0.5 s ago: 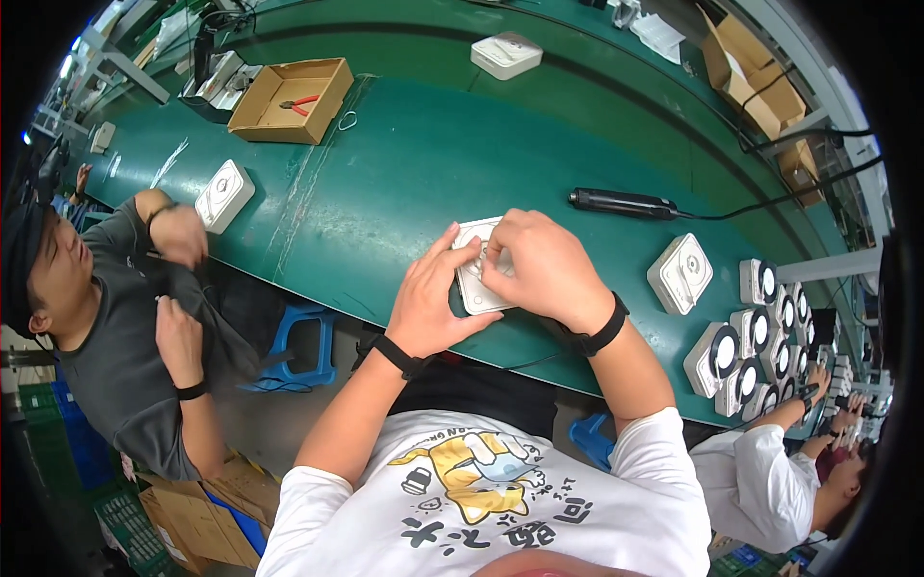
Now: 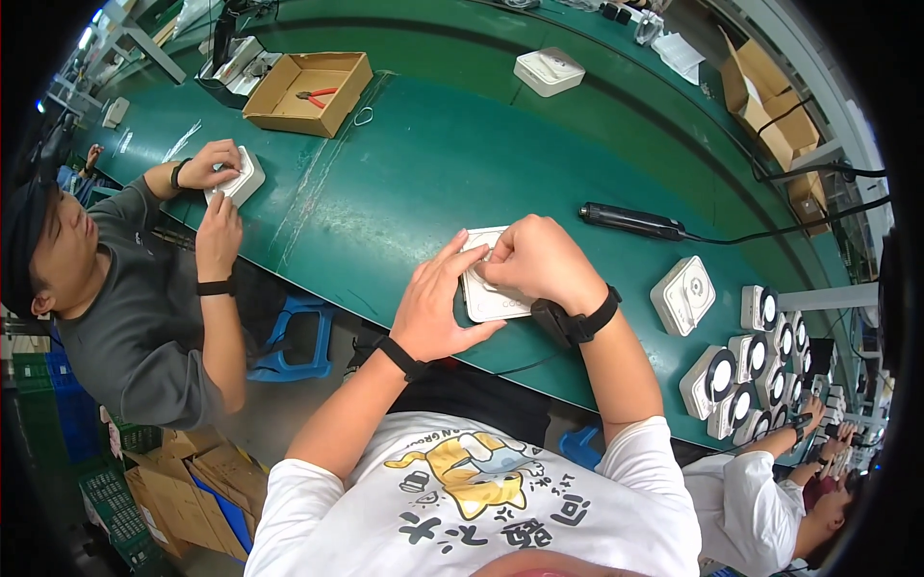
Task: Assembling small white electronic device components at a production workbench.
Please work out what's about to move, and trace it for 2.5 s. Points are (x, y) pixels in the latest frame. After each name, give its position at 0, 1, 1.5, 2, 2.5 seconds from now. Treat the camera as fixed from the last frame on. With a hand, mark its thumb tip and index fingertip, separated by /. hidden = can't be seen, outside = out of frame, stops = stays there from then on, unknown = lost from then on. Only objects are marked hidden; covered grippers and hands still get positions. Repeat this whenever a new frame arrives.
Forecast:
white square device housing: (495, 273) (499, 273) (457, 272) (464, 267) (450, 273)
left hand: (496, 323)/(484, 251) (494, 319)/(501, 266) (451, 292)/(457, 262) (461, 273)/(454, 274) (459, 267)/(460, 228)
right hand: (484, 271)/(504, 272) (513, 266)/(514, 251) (481, 282)/(512, 263) stops

